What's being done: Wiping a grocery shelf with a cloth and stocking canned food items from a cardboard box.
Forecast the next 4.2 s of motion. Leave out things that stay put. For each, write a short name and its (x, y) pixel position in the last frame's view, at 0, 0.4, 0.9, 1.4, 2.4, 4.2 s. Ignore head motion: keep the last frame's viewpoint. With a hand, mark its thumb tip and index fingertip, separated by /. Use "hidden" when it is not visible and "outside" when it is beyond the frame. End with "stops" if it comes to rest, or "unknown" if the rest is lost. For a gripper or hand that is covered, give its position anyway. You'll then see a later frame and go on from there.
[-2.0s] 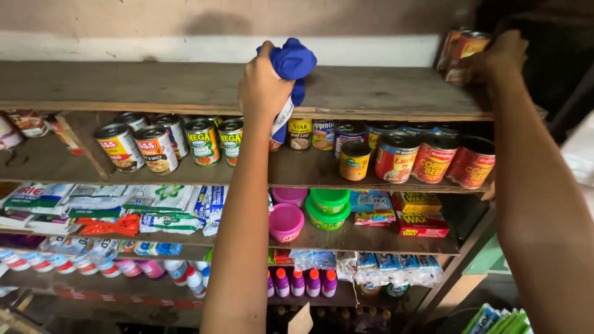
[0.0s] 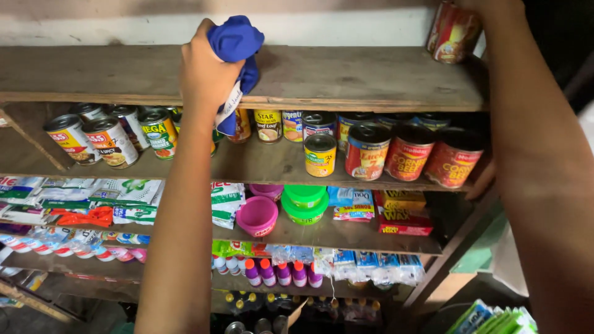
blue cloth: (236, 46) (208, 59) (251, 256) outside outside outside
cardboard box of cans: (295, 317) (295, 317) (295, 317) (295, 317) outside outside
left hand: (240, 53)/(222, 41) (220, 89)/(198, 55) (255, 282)/(252, 245) outside/(237, 331) outside outside

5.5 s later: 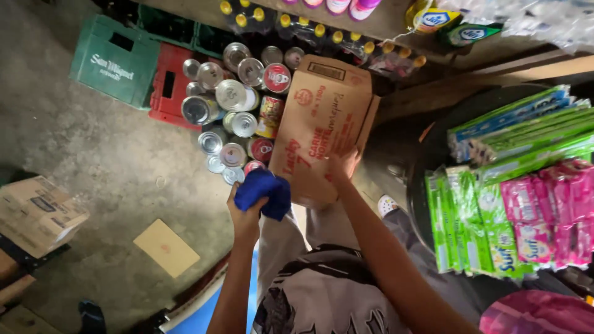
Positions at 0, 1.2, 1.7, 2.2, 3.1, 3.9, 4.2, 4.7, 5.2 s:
blue cloth: (264, 192) (296, 165) (294, 154) (360, 99) hidden hidden hidden hidden hidden
cardboard box of cans: (323, 130) (322, 127) (315, 131) (348, 216) stops
red Lucky 7 can: hidden (335, 150) (333, 161) (354, 144) (522, 8) hidden hidden hidden hidden
left hand: (272, 200)/(252, 191) (297, 173)/(283, 147) (302, 165)/(294, 144) (394, 121)/(385, 92) unknown
right hand: (329, 154)/(355, 146) (321, 149)/(342, 146) (343, 161)/(342, 157) (350, 140)/(363, 107) outside unknown

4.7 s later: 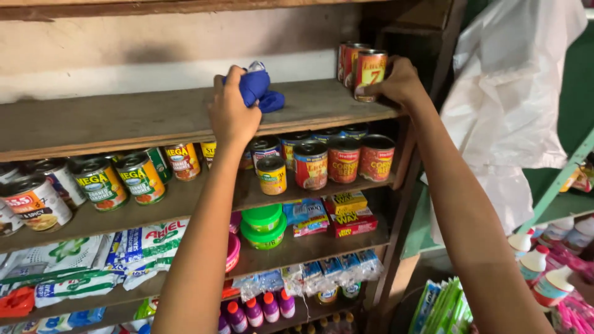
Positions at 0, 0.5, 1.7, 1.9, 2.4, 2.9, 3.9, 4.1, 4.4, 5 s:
blue cloth: (257, 90) (258, 88) (286, 196) (283, 278) outside outside outside outside (325, 305) (367, 246)
red Lucky 7 can: (369, 75) (364, 66) (375, 88) stops
red Lucky 7 can: hidden hidden hidden hidden hidden hidden outside outside outside (369, 274)
left hand: (249, 102)/(244, 74) (252, 103)/(245, 77) (308, 210)/(267, 179) (295, 287)/(269, 266) outside outside outside outside (351, 311)/(334, 307) (381, 269)/(384, 244)
right hand: (363, 90)/(379, 71) (359, 87)/(372, 66) (307, 181)/(295, 158) (288, 260)/(285, 243) outside outside outside outside (333, 286)/(310, 297) (380, 216)/(350, 213)

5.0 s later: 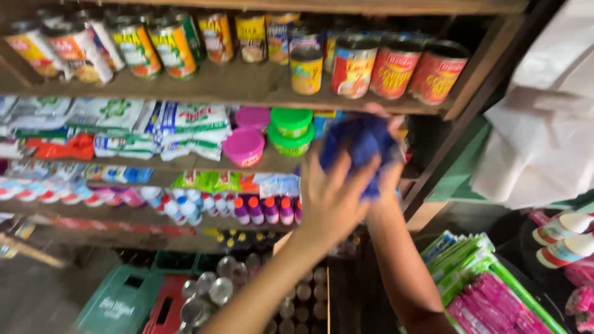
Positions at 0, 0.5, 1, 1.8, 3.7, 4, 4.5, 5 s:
blue cloth: (358, 150) (344, 95) outside outside hidden outside outside outside
cardboard box of cans: (304, 292) (304, 292) (304, 292) (304, 292) (304, 292) (284, 326) (278, 333) outside
red Lucky 7 can: (333, 198) (394, 59) (376, 18) outside outside stops
left hand: (369, 182)/(375, 149) (390, 110)/(361, 87) outside outside unknown
right hand: (393, 126)/(362, 120) (385, 75)/(425, 43) outside (448, 3)/outside (362, 111)/(390, 92) (322, 266)/(318, 268) outside outside

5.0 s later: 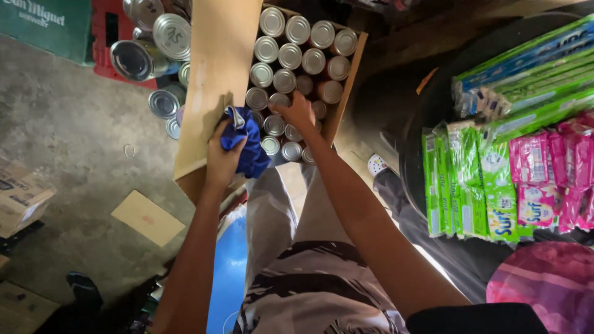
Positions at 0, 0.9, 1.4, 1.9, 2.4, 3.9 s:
blue cloth: (246, 142) (243, 150) (249, 120) outside hidden hidden
cardboard box of cans: (271, 88) (276, 80) (288, 84) (315, 227) (315, 227) hidden
red Lucky 7 can: (280, 103) (289, 106) (350, 56) outside hidden hidden
left hand: (247, 140)/(236, 121) (245, 141)/(233, 124) (247, 104)/(234, 90) outside unknown
right hand: (271, 106)/(291, 98) (277, 113)/(297, 100) (364, 64)/(374, 37) outside unknown

